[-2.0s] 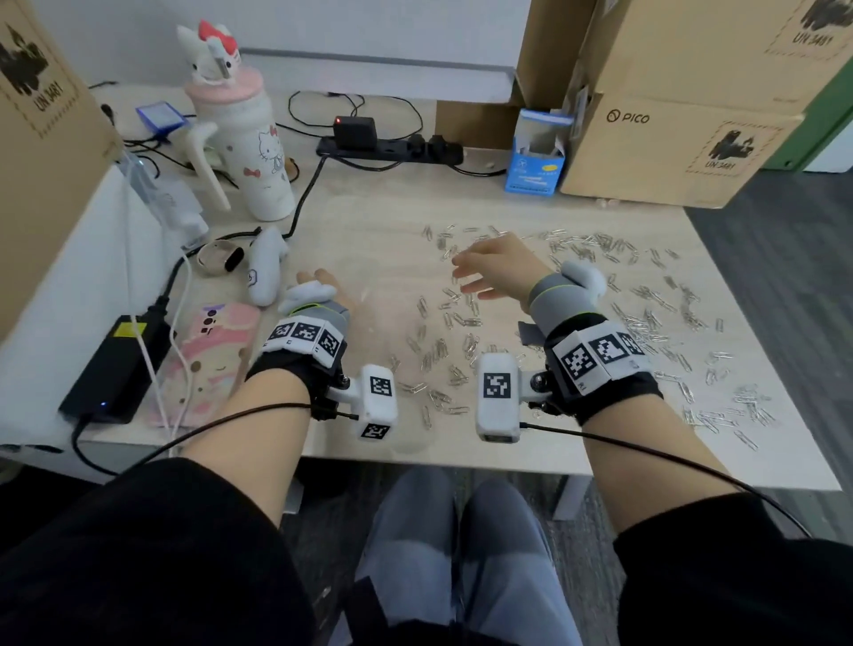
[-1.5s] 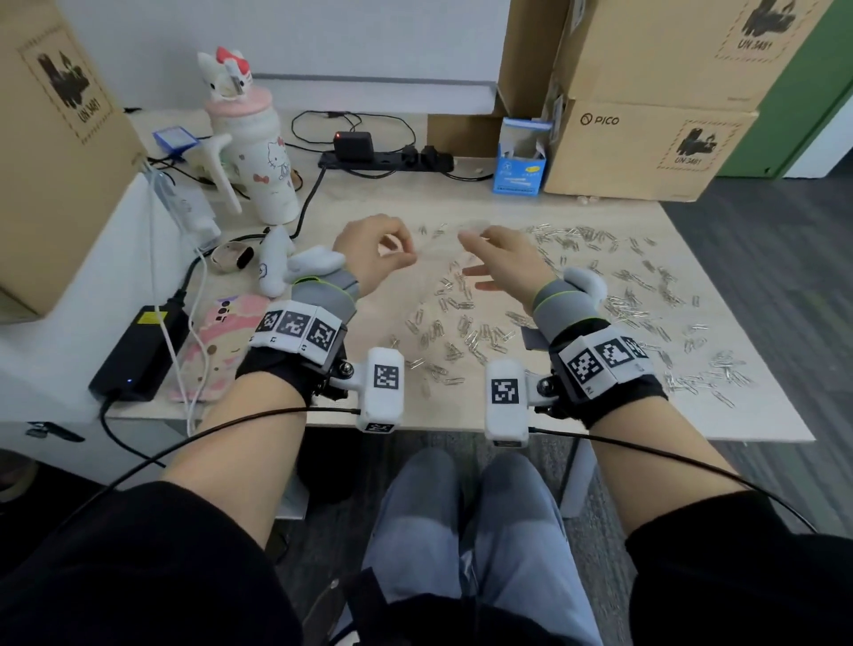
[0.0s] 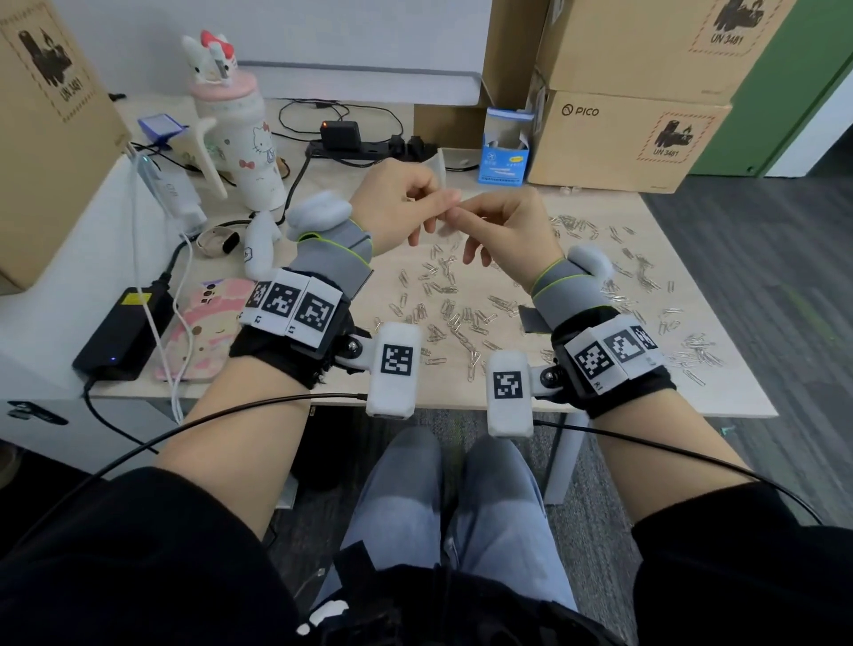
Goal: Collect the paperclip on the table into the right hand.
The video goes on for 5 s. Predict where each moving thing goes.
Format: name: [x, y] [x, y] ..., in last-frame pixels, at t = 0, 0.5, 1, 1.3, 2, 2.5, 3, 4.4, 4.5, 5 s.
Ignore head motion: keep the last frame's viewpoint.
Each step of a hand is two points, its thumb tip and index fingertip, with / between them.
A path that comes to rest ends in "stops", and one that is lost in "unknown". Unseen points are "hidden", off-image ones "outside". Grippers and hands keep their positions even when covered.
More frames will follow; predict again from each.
transparent plastic bag: [436, 180] [435, 199] [443, 216] [423, 226] [356, 254] hidden hidden [324, 297] stops
bunch of silver paperclips: hidden hidden hidden hidden hidden hidden [453, 228] [459, 303] [463, 293] [499, 279]
left hand: [454, 189]/[439, 218] [448, 204]/[436, 225] [420, 216]/[413, 230] [410, 219]/[400, 235] [348, 221]/[342, 237] [413, 210]/[407, 219] [462, 232]/[450, 215] [470, 306]/[469, 303] [474, 298]/[471, 294] [507, 267]/[513, 256]
right hand: [453, 211]/[447, 226] [450, 218]/[446, 227] [466, 212]/[467, 222] [423, 225]/[433, 230] [409, 257]/[413, 271] [464, 242]/[461, 253] [497, 234]/[492, 238] [512, 286]/[506, 288] [510, 280]/[500, 285] [499, 258]/[482, 251]

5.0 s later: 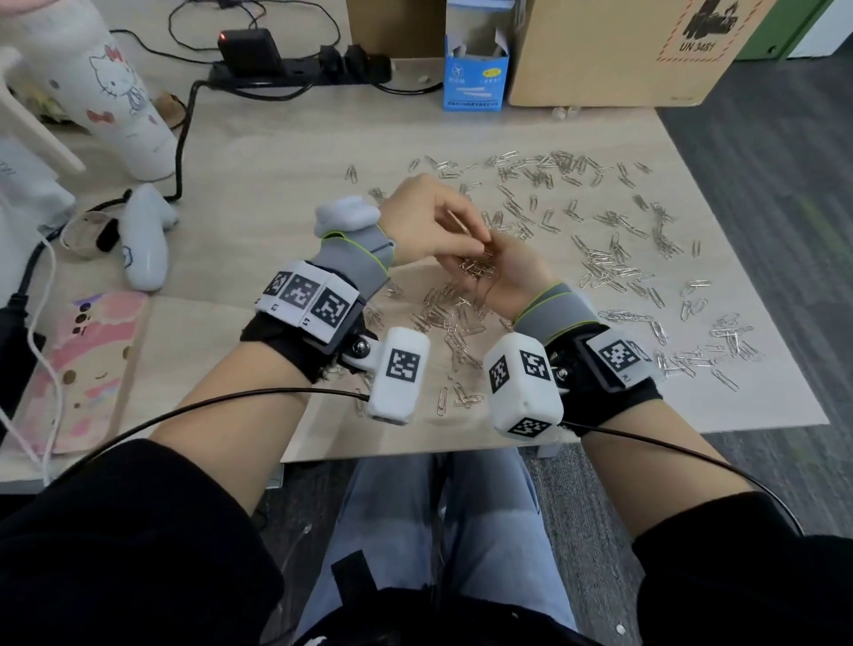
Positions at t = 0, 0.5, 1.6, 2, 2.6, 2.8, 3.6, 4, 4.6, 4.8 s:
bunch of silver paperclips: [473, 266] [486, 260] [553, 323] [546, 319] [515, 264] [525, 251] [553, 299] [556, 308] [468, 283] [432, 273]
left hand: [482, 253]/[490, 236] [410, 229]/[392, 229] [477, 349]/[473, 323] [464, 318]/[466, 311] [533, 249]/[535, 233] [503, 190]/[512, 180] [512, 362]/[504, 298] [489, 315]/[490, 305] [471, 269]/[478, 251] [370, 229]/[367, 214]
right hand: [472, 231]/[448, 226] [479, 241]/[460, 234] [553, 296]/[531, 294] [547, 294]/[524, 293] [520, 223]/[496, 214] [521, 225]/[500, 218] [563, 271]/[527, 260] [562, 286]/[536, 273] [452, 263]/[428, 248] [434, 254]/[409, 244]

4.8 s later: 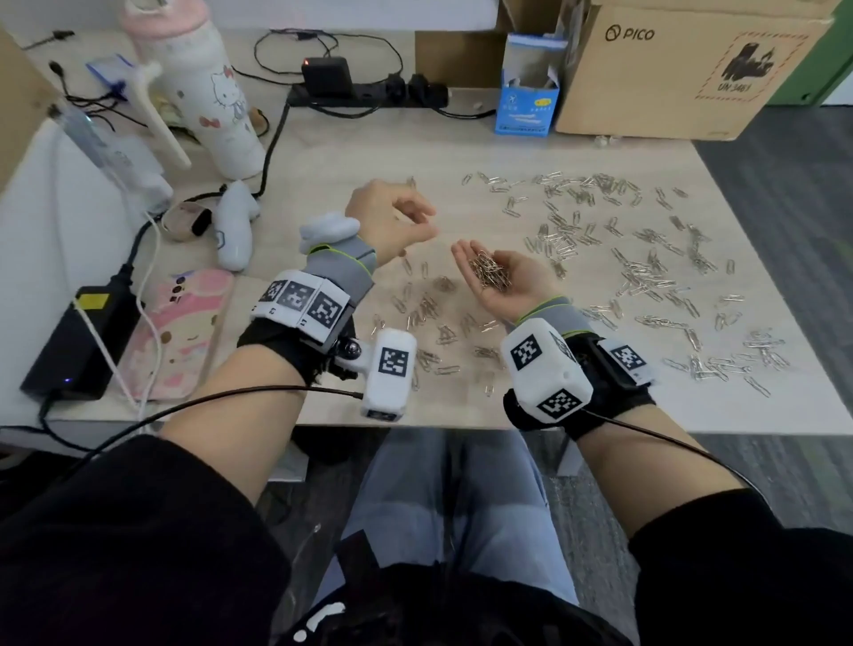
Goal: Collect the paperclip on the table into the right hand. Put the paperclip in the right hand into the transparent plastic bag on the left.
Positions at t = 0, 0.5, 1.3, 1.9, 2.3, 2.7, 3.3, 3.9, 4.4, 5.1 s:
transparent plastic bag: [336, 285] [345, 286] [344, 267] [338, 276] [340, 299] [335, 289] [328, 273] stops
bunch of silver paperclips: [489, 270] [436, 272] [381, 274] [339, 276] [336, 274] [333, 273] stops
bunch of silver paperclips: hidden hidden hidden hidden hidden hidden [462, 326] [462, 326] [468, 325] [489, 319]
left hand: [440, 227]/[438, 214] [369, 261]/[361, 269] [356, 233]/[351, 249] [346, 248]/[343, 264] [368, 265]/[357, 277] [409, 345]/[386, 328] [439, 348]/[435, 333] [444, 383]/[435, 366] [495, 383]/[476, 288] [493, 330]/[488, 314]
right hand: [491, 254]/[472, 242] [428, 255]/[403, 251] [386, 187]/[366, 240] [404, 255]/[405, 245] [386, 315]/[387, 307] [444, 310]/[437, 302] [490, 376]/[510, 330] [501, 375]/[525, 333] [498, 339]/[500, 322] [537, 303]/[521, 302]

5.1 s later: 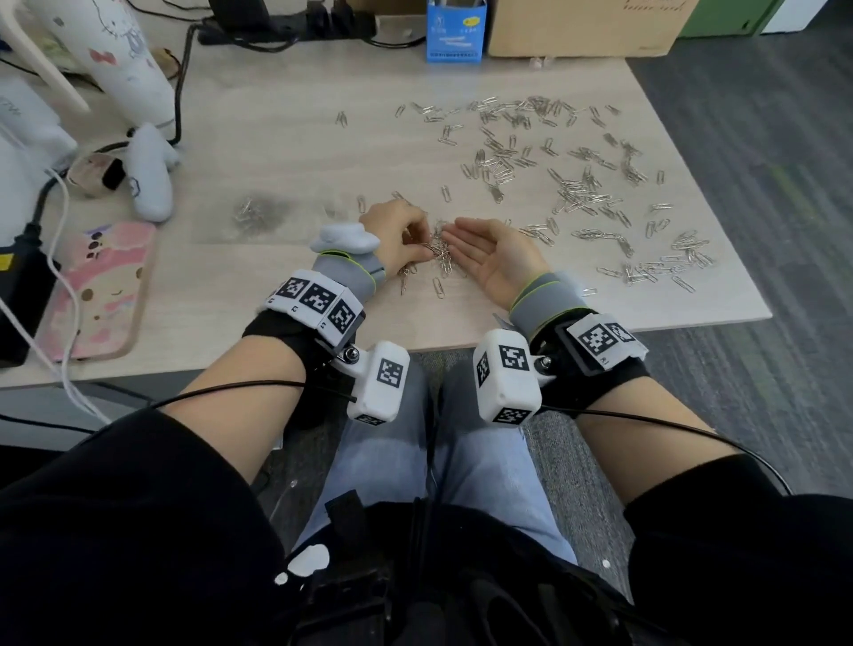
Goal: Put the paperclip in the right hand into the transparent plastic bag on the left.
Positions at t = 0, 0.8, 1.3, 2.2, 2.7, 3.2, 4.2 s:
bunch of silver paperclips: [429, 249] [477, 223] [507, 234] [506, 240] [497, 184] [537, 157] [554, 208]
left hand: [432, 258]/[427, 243] [493, 213]/[498, 198] [450, 292]/[439, 212] [453, 228]/[447, 219] [507, 153]/[515, 138] [505, 128]/[501, 99] [514, 256]/[508, 218]
right hand: [471, 225]/[455, 224] [479, 193]/[462, 185] [494, 215]/[484, 204] [504, 218]/[484, 215] [496, 150]/[480, 138] [537, 134]/[519, 126] [552, 186]/[538, 173]

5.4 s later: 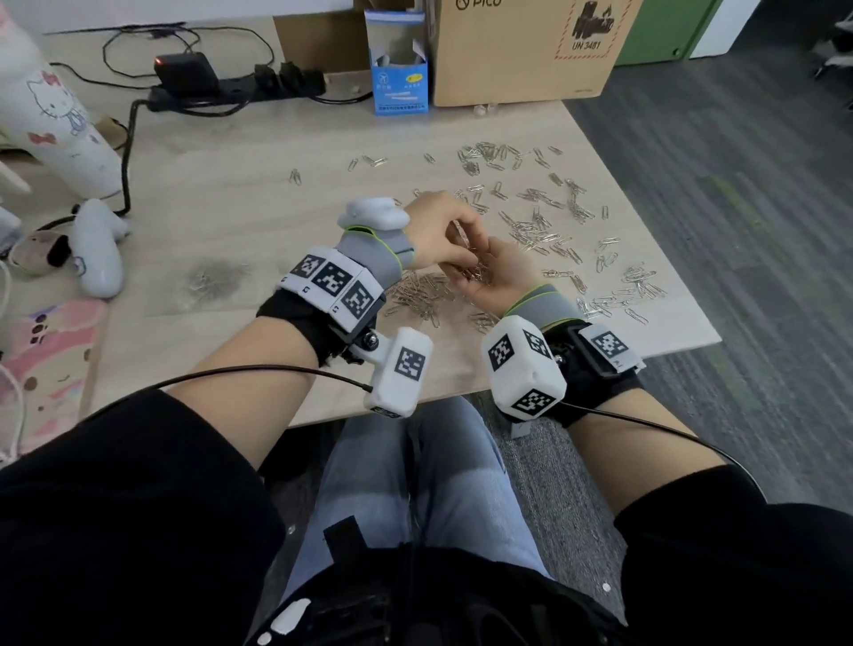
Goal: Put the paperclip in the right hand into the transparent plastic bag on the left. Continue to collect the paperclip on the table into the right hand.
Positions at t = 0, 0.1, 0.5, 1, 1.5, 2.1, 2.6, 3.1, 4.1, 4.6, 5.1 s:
transparent plastic bag: [213, 284] [213, 284] [213, 284] [213, 284] [213, 284] [244, 287] [268, 290] [249, 290] [249, 287] [262, 305] [226, 286]
bunch of silver paperclips: [475, 270] [474, 263] [484, 271] [477, 274] [441, 270] [388, 263] [342, 260] [299, 243] [239, 289] [233, 286] [228, 284]
left hand: [473, 259]/[481, 247] [466, 241]/[476, 231] [432, 323]/[435, 278] [418, 285]/[421, 278] [434, 254]/[439, 244] [309, 240]/[277, 249] [268, 251]/[266, 267] [242, 243]/[238, 267] [207, 237]/[202, 265] [261, 258]/[248, 282] [342, 345]/[337, 328]
right hand: [466, 244]/[448, 229] [468, 242]/[450, 235] [477, 250]/[461, 243] [468, 258]/[452, 253] [430, 241]/[407, 234] [362, 249]/[345, 245] [314, 250]/[289, 244] [270, 215]/[242, 243] [267, 285]/[265, 265] [363, 282]/[350, 284] [423, 289]/[434, 268]

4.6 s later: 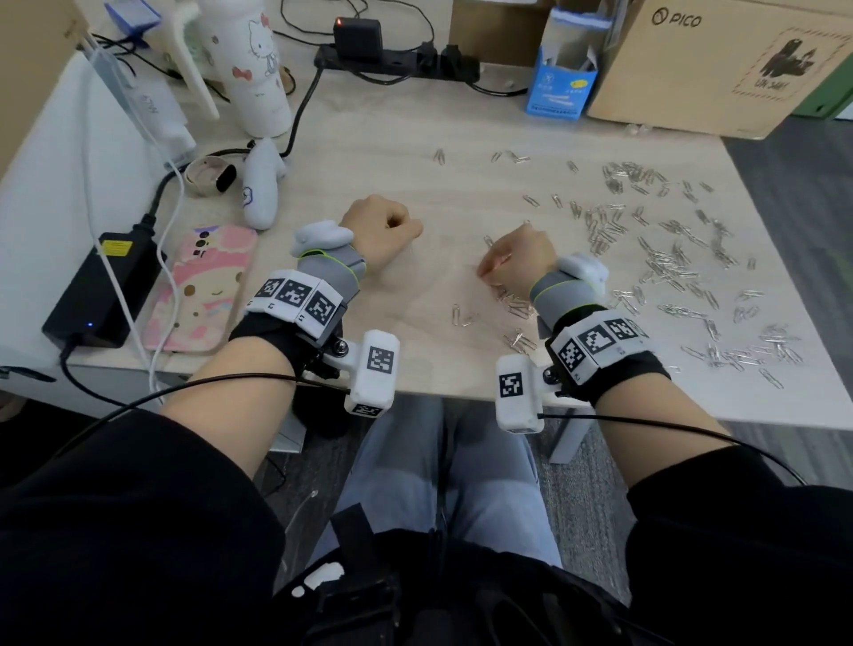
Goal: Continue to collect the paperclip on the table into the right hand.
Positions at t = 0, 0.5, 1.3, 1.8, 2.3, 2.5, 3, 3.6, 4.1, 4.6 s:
transparent plastic bag: [380, 270] [353, 245] stops
bunch of silver paperclips: hidden [526, 292] [542, 297] [564, 296] [584, 301] [590, 294] [583, 291] [593, 259] [649, 293] [676, 317]
left hand: [416, 227]/[399, 246] [463, 328]/[462, 311] [540, 354]/[534, 266] [568, 340]/[554, 264] [555, 319]/[550, 296] [587, 316]/[578, 289] [600, 315]/[596, 286] [608, 274]/[607, 265] [661, 257]/[660, 242] [627, 339]/[611, 301]
right hand: [491, 273]/[476, 272] [553, 294]/[565, 276] [627, 326]/[656, 309] [627, 309]/[639, 287] [611, 340]/[618, 315] [602, 311]/[604, 295] [642, 283]/[621, 272] [647, 272]/[624, 268] [655, 274]/[642, 264] [683, 298]/[673, 282]

